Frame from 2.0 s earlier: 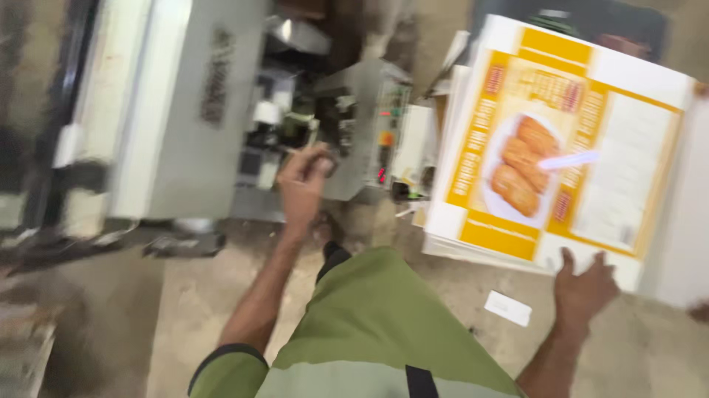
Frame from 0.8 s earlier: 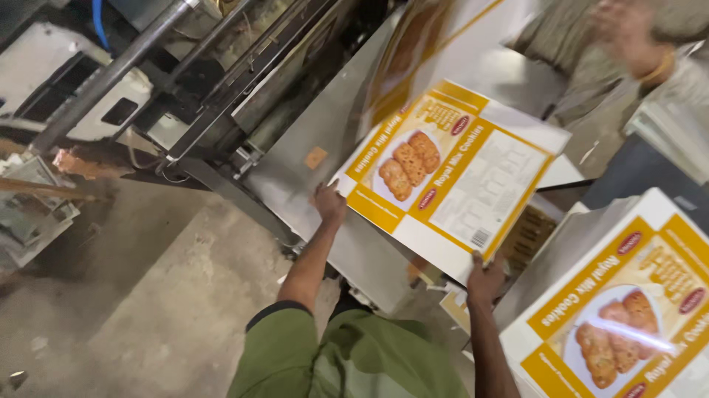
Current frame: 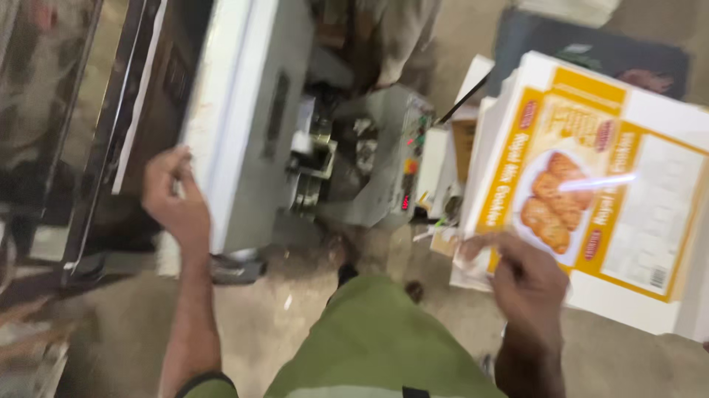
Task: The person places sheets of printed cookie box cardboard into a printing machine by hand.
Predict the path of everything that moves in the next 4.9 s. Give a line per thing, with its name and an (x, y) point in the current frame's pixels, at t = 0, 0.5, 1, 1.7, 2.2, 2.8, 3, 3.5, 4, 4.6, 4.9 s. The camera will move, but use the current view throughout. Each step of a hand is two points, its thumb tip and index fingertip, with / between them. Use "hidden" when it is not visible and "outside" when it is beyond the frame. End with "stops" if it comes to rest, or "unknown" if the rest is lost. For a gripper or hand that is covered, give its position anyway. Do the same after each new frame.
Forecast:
printed cookie box sheet: (587, 193) (618, 210) (543, 199) (342, 131) hidden hidden hidden outside stops
printed cookie box sheet: hidden hidden (631, 221) (631, 221) (606, 187) (595, 177) (571, 179) (416, 137) (342, 128) hidden hidden
printed cookie box sheet: hidden hidden hidden hidden hidden hidden (624, 191) (624, 191) (624, 191) (600, 173) (623, 169)
left hand: (204, 176)/(202, 164) (471, 258)/(452, 228) (394, 187)/(389, 163) (257, 198)/(253, 190) (223, 167)/(227, 151) (499, 227)/(491, 199) (477, 201)/(474, 172) (314, 197)/(308, 183) (251, 196)/(246, 193) (453, 193)/(446, 175) (506, 223)/(499, 195)
right hand: (502, 267)/(491, 253) (569, 296)/(603, 294) (595, 290)/(593, 279) (401, 195)/(407, 189) (508, 210)/(532, 197) (609, 278)/(639, 281) (629, 281)/(657, 281) (474, 196)/(490, 179) (390, 183)/(393, 180) (608, 264)/(648, 268) (618, 269)/(640, 268)

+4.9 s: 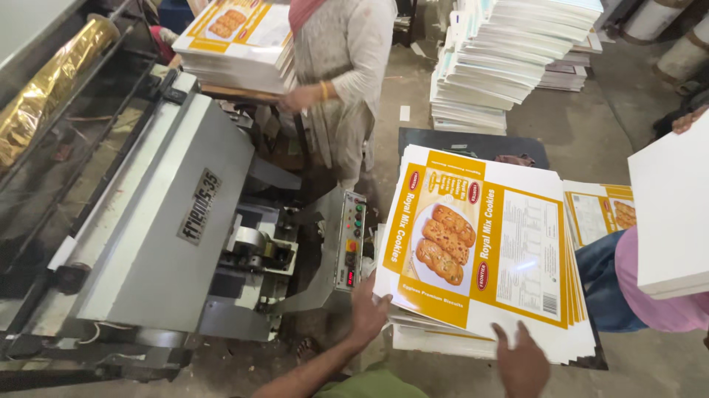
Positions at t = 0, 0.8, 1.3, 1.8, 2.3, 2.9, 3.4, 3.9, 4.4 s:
printed cookie box sheet: (476, 241) (293, 226) (169, 162) (169, 162) (169, 162) (169, 162) hidden hidden hidden
printed cookie box sheet: hidden hidden hidden (469, 221) (486, 225) (331, 218) (267, 212) hidden hidden
printed cookie box sheet: hidden hidden hidden hidden hidden (481, 252) (481, 252) (484, 219) (476, 217)
left hand: (388, 296)/(377, 272) (242, 289)/(241, 279) (184, 288)/(180, 282) (318, 272)/(315, 257) (391, 268)/(381, 246) (254, 279)/(249, 267) (204, 287)/(200, 282) (251, 240)/(252, 231) (380, 252)/(371, 237)
right hand: (501, 331)/(526, 329) (372, 275)/(381, 264) (300, 283)/(308, 267) (464, 288)/(471, 275) (503, 323)/(528, 316) (389, 261)/(403, 246) (313, 257)/(319, 248) (471, 270)/(494, 260) (521, 315)/(548, 309)

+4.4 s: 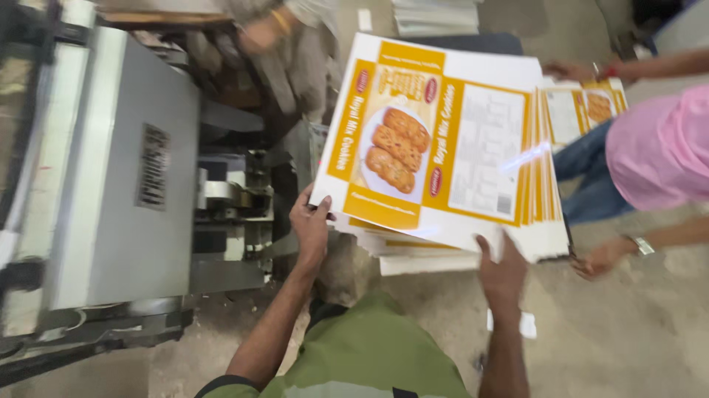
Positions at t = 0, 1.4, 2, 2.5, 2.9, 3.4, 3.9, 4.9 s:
printed cookie box sheet: (434, 144) (159, 182) (159, 182) (159, 182) (159, 182) hidden hidden hidden
printed cookie box sheet: hidden (391, 153) (433, 127) (301, 128) (190, 150) (45, 111) stops
printed cookie box sheet: hidden hidden hidden (520, 157) (520, 157) (520, 157) (468, 138) (319, 128)
left hand: (328, 198)/(317, 181) (110, 232)/(111, 219) (336, 196)/(320, 177) (254, 184)/(238, 162) (208, 233)/(199, 222) (160, 232)/(155, 227) (303, 194)/(293, 179) (227, 213)/(218, 200)
right hand: (480, 243)/(508, 234) (295, 224)/(296, 196) (459, 235)/(484, 223) (459, 217)/(461, 200) (329, 198)/(339, 184) (282, 210)/(285, 196) (450, 223)/(478, 209) (363, 190)/(373, 176)

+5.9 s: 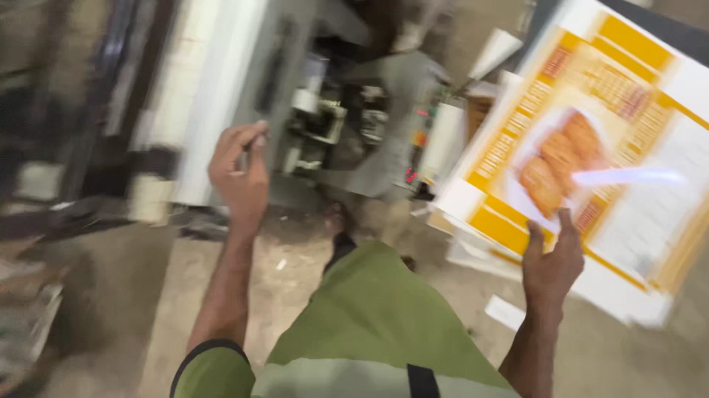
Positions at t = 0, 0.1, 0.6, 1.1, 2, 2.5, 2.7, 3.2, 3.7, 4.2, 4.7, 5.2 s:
printed cookie box sheet: (593, 171) (585, 147) (585, 164) (456, 97) (239, 82) (239, 82) (239, 82) (239, 82) (239, 82) (239, 82) (239, 82) hidden
printed cookie box sheet: hidden hidden hidden (597, 174) (597, 174) (575, 154) (572, 159) (501, 87) (367, 104) (344, 105) (309, 108) (252, 111)
printed cookie box sheet: hidden hidden hidden hidden hidden hidden hidden (610, 171) (610, 171) (610, 171) (610, 145) (557, 88)
left hand: (262, 151)/(264, 139) (380, 171)/(376, 161) (466, 205)/(462, 176) (325, 155)/(318, 138) (184, 130)/(185, 123) (459, 198)/(449, 167) (479, 196)/(472, 162) (357, 145)/(352, 122) (273, 167)/(267, 157) (180, 147)/(181, 135) (486, 169)/(480, 143) (426, 131)/(417, 99)
right hand: (528, 227)/(556, 216) (572, 252)/(612, 250) (577, 278)/(607, 268) (510, 215)/(522, 199) (419, 179)/(430, 153) (541, 248)/(574, 242) (578, 259)/(602, 250) (545, 243)/(561, 223) (421, 178)/(431, 169) (438, 185)/(446, 160) (577, 246)/(606, 239) (607, 233)/(613, 214)

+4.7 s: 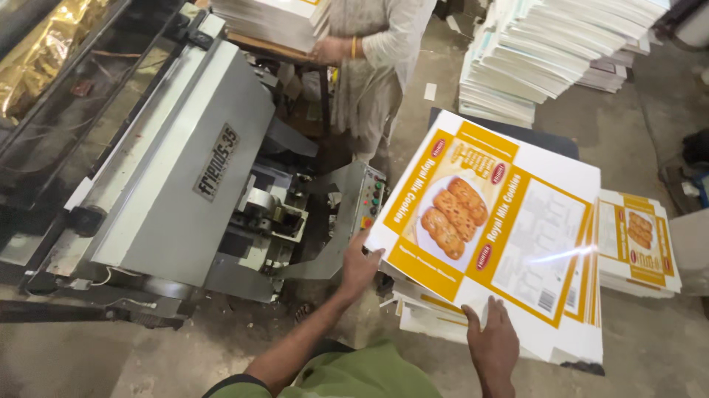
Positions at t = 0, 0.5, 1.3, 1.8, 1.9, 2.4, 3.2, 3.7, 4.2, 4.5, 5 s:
printed cookie box sheet: (230, 215) (169, 217) hidden hidden hidden hidden hidden hidden hidden hidden hidden
printed cookie box sheet: (487, 227) (420, 187) (283, 207) hidden hidden hidden hidden hidden outside outside hidden
printed cookie box sheet: hidden (513, 263) (513, 263) (503, 220) (500, 220) (491, 211) (318, 196) (230, 185) stops
printed cookie box sheet: hidden hidden hidden hidden hidden hidden (476, 217) (476, 217) (495, 210) (510, 204) (387, 165)
left hand: (380, 252)/(373, 232) (309, 222)/(302, 201) (200, 269)/(194, 260) (260, 224)/(262, 215) (340, 242)/(339, 235) (401, 240)/(395, 221) (239, 256)/(234, 245) (177, 236)/(173, 227) (393, 247)/(383, 228) (411, 215)/(405, 193) (304, 230)/(294, 213)
right hand: (471, 314)/(495, 304) (477, 294)/(482, 278) (325, 269)/(329, 263) (486, 284)/(514, 272) (523, 300)/(558, 297) (547, 315)/(582, 314) (368, 247)/(379, 235) (347, 236)/(353, 217) (502, 297)/(532, 293) (543, 294)/(564, 289) (480, 249)/(483, 238)

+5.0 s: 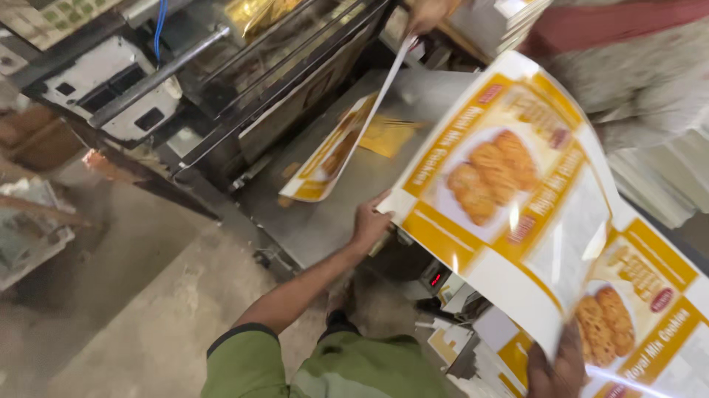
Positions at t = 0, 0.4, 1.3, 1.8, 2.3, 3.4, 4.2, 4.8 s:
printed cookie box sheet: (510, 199) (410, 179) hidden hidden (398, 104) hidden hidden hidden
printed cookie box sheet: (631, 321) (631, 321) (631, 297) (638, 291) (493, 180) hidden (367, 127) hidden
printed cookie box sheet: hidden hidden hidden hidden (639, 309) (640, 290) (606, 223) (440, 174)
left hand: (392, 215)/(390, 195) (316, 199)/(315, 188) (478, 253)/(476, 239) (531, 237)/(537, 215) (381, 196)/(383, 181) (457, 205)/(456, 191) (483, 190)/(483, 166) (342, 188)/(342, 178)
right hand: (563, 341)/(571, 330) (436, 261)/(449, 257) (591, 391)/outside outside (519, 271)/(527, 263) (639, 369)/(668, 372) (653, 355)/(661, 344) (469, 245)/(480, 240)

